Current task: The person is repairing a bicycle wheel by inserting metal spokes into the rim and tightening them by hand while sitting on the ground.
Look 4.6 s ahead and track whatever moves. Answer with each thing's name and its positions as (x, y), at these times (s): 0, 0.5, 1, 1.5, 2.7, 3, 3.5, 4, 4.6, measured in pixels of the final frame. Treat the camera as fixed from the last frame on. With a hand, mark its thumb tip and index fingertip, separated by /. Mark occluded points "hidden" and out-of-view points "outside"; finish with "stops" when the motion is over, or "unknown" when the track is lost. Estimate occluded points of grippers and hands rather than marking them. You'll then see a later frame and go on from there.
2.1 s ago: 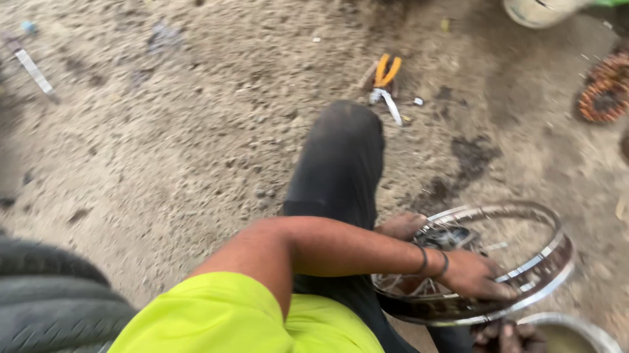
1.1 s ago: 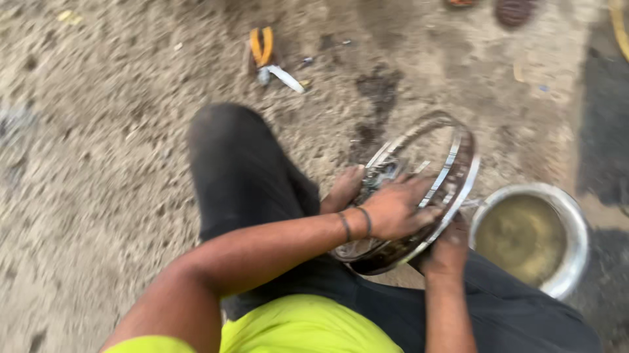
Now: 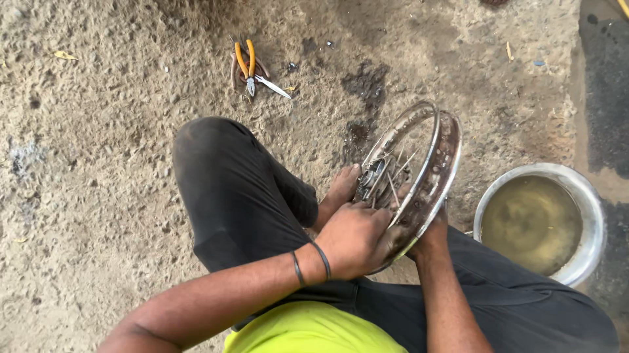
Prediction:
rusty chrome spoked wheel rim: (405, 181) (393, 185) (390, 186) (390, 186) (390, 185) (387, 185) (390, 186) (391, 187) (394, 188)
bunch of metal spokes: hidden (449, 217) (444, 213) hidden (440, 231) (439, 226) (438, 218) (437, 210) hidden
left hand: (398, 228)/(383, 220) (381, 199)/(392, 188) (411, 204)/(402, 178) (415, 206)/(402, 200) (416, 208)/(418, 199) (415, 209)/(418, 164) (399, 215)/(383, 199) (358, 191)/(361, 184) (411, 201)/(401, 179)
right hand: (428, 192)/(417, 188) (450, 218)/(444, 207) (432, 221)/(439, 198) (421, 216)/(415, 205) (435, 227)/(440, 219) (433, 190)/(427, 181) (428, 193)/(418, 186) (442, 203)/(439, 200) (423, 223)/(421, 201)

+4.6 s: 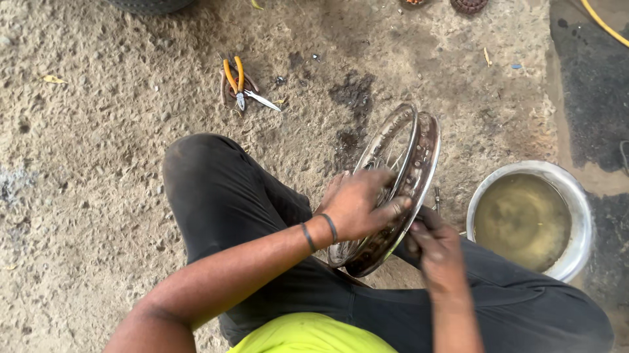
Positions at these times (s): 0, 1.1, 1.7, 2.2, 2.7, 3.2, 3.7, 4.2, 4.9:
bunch of metal spokes: hidden (439, 215) (430, 235) (445, 226) (460, 217) (460, 213) (461, 209) (462, 205) hidden
left hand: (404, 200)/(393, 180) (413, 215)/(415, 209) (418, 215)/(418, 214) (421, 210)/(414, 211) (426, 221)/(415, 174) (417, 229)/(392, 204) (364, 216)/(364, 212) (445, 210)/(444, 196) (429, 197)/(410, 205)
right hand: (417, 222)/(413, 201) (435, 222)/(435, 214) (421, 245)/(423, 239) (419, 247)/(420, 238) (449, 190)/(441, 179) (425, 185)/(415, 185) (435, 204)/(433, 192) (457, 187)/(453, 179) (435, 215)/(426, 200)

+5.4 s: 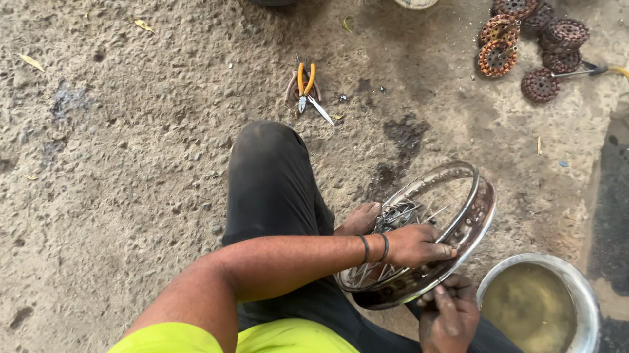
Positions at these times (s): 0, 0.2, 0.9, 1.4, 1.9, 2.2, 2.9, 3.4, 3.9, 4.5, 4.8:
rusty chrome spoked wheel rim: (418, 235) (419, 235) (421, 237) (428, 231) (428, 231) (425, 237) (423, 235) (428, 236) (439, 236) (475, 235) (475, 235)
bunch of metal spokes: hidden hidden hidden hidden (504, 292) (497, 287) (483, 277) (475, 275) (470, 279) (465, 285) (485, 291)
left hand: (454, 255)/(440, 257) (453, 255)/(438, 258) (451, 264)/(439, 230) (398, 252)/(403, 250) (470, 295)/(473, 281) (454, 255)/(451, 225) (451, 260)/(439, 260) (448, 262)/(445, 252) (441, 271)/(423, 243) (392, 240)/(401, 230) (459, 285)/(466, 269)
right hand: (447, 286)/(454, 278) (465, 275)/(469, 273) (454, 244)/(443, 235) (448, 254)/(445, 246) (506, 293)/(494, 280) (449, 275)/(453, 259) (465, 276)/(471, 273) (467, 270)/(471, 263) (442, 253)/(436, 245) (460, 278)/(455, 275) (492, 296)/(488, 292)

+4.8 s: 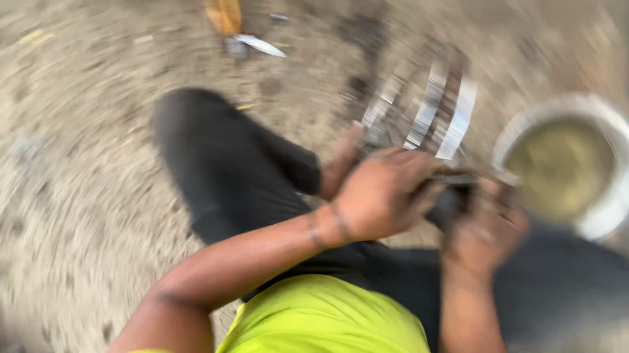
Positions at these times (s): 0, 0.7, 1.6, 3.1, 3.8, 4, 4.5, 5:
rusty chrome spoked wheel rim: (418, 118) (423, 145) (410, 143) (405, 142) (430, 137) (430, 137) (430, 137) (406, 139)
bunch of metal spokes: (474, 177) hidden hidden hidden (476, 160) (479, 160) (502, 173) hidden
left hand: (437, 185)/(440, 164) (409, 162)/(408, 171) (419, 166)/(419, 169) (427, 163)/(427, 124) (354, 182)/(368, 178) (340, 159)/(353, 157) (426, 179)/(435, 152) (419, 160)/(418, 153)
right hand: (488, 179)/(483, 176) (428, 186)/(426, 172) (453, 174)/(456, 170) (437, 152)/(435, 138) (479, 172)/(479, 153) (464, 174)/(479, 152) (466, 172)/(466, 160) (423, 178)/(418, 171)

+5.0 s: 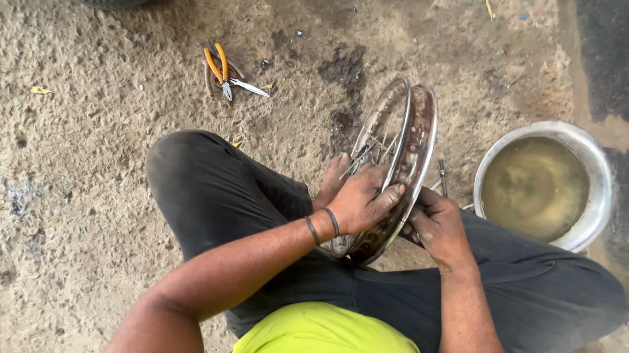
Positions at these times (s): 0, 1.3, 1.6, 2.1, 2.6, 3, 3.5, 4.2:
rusty chrome spoked wheel rim: (386, 172) (379, 172) (377, 171) (373, 161) (381, 170) (384, 170) (382, 168) (392, 170)
left hand: (401, 190)/(400, 183) (405, 200)/(382, 183) (375, 190)/(377, 192) (433, 222)/(428, 209) (408, 184)/(400, 175) (411, 183)/(410, 181) (412, 178)/(412, 180) (394, 210)/(383, 203)
right hand: (409, 206)/(404, 199) (416, 177)/(409, 174) (417, 181)/(414, 177) (463, 207)/(451, 198) (413, 196)/(407, 183) (427, 213)/(429, 203) (433, 206)/(440, 204) (420, 178)/(415, 175)

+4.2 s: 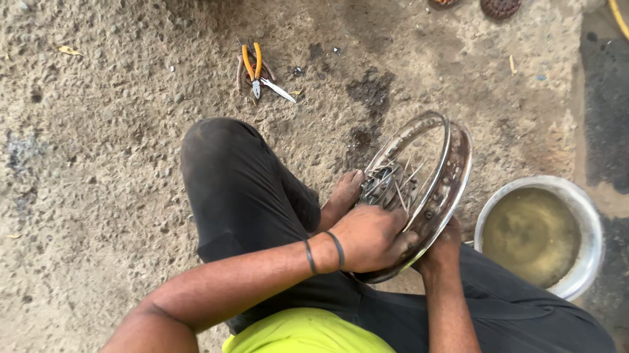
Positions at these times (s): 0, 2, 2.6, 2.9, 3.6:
rusty chrome spoked wheel rim: (409, 196) hidden (396, 176) (397, 177) (400, 181)
bunch of metal spokes: hidden hidden (440, 245) (454, 210) (451, 195)
right hand: (431, 210)/(426, 206) (399, 203)/(406, 182) (433, 235)/(437, 221) (457, 208)/(446, 202) (451, 194)/(449, 187)

